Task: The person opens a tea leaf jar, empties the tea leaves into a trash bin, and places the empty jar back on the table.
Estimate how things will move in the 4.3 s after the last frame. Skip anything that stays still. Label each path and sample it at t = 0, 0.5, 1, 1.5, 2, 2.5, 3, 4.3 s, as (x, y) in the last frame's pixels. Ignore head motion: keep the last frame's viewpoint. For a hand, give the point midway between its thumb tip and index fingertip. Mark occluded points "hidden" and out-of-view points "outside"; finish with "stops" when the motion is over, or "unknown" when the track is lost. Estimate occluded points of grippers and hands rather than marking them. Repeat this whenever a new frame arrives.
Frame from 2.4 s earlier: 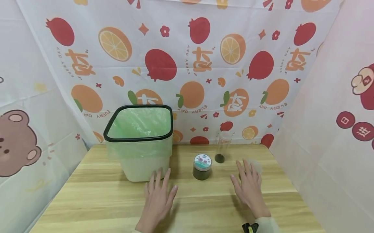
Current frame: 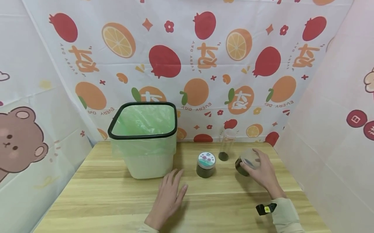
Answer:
clear plastic tea jar: (245, 164) (237, 161) (228, 162) (213, 166) (208, 171) (206, 172) (207, 174) (206, 178)
clear plastic jar lid: (251, 158) (243, 156) (233, 156) (222, 159) (216, 165) (211, 166) (214, 168) (214, 172)
left hand: (174, 178) (178, 178) (185, 175) (195, 173) (198, 174) (198, 172) (199, 174) (199, 179)
right hand: (238, 156) (228, 154) (218, 154) (206, 158) (200, 163) (195, 165) (198, 162) (200, 171)

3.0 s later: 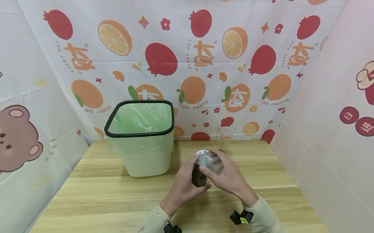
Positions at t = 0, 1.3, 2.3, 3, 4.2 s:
clear plastic tea jar: (203, 171) (203, 175) (206, 182) (204, 179) (202, 176)
clear plastic jar lid: (210, 164) (211, 168) (217, 176) (213, 173) (210, 167)
left hand: (196, 171) (196, 176) (198, 182) (196, 179) (195, 177)
right hand: (195, 159) (197, 168) (198, 181) (201, 160) (195, 163)

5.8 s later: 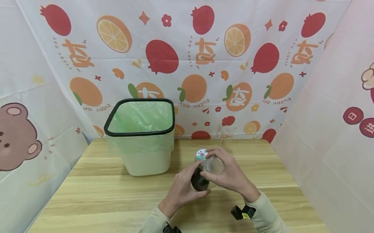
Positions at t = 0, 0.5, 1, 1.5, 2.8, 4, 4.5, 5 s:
clear plastic tea jar: (204, 177) (203, 176) (202, 175) (202, 175) (201, 175) (203, 176) (201, 175) (196, 169)
clear plastic jar lid: (214, 167) (218, 166) (238, 152) (254, 151) (252, 161) (247, 153) (248, 154) (251, 153)
left hand: (197, 176) (195, 175) (192, 175) (192, 175) (191, 175) (193, 176) (192, 175) (187, 170)
right hand: (194, 168) (197, 165) (218, 150) (236, 148) (243, 157) (235, 152) (241, 144) (246, 130)

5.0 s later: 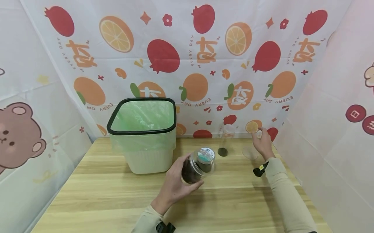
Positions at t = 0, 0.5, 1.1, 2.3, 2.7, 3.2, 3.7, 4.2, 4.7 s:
clear plastic tea jar: (197, 167) (185, 158) (170, 145) (143, 128) (137, 122) (132, 114) (136, 107) stops
left hand: (188, 168) (176, 160) (160, 147) (132, 130) (126, 126) (120, 116) (127, 108) (126, 109) (122, 111)
right hand: (247, 129) (230, 109) (195, 111) (158, 123) (160, 126) stops

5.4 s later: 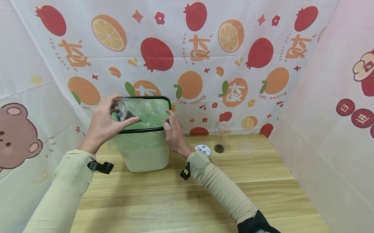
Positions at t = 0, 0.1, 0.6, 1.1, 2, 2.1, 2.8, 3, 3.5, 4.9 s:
clear plastic tea jar: (131, 111) (132, 112) (133, 113) (132, 112) (127, 106) (128, 107) (130, 109) (128, 109) (123, 106) (114, 104)
left hand: (120, 108) (120, 108) (122, 107) (123, 105) (119, 101) (120, 101) (120, 102) (119, 102) (115, 100) (98, 109)

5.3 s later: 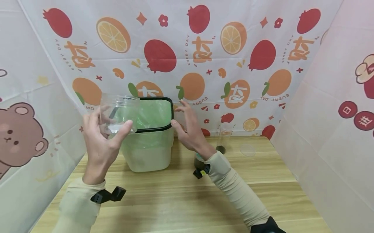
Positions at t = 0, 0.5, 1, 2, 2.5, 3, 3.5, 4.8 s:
clear plastic tea jar: (119, 115) (136, 133) (155, 148) (188, 168) (199, 169) (209, 171) (224, 172) (245, 162)
left hand: (109, 114) (126, 134) (146, 151) (179, 170) (191, 170) (200, 172) (214, 174) (234, 163)
right hand: (164, 115) (171, 128) (177, 143) (201, 160) (218, 161) (229, 161) (239, 160) (255, 146)

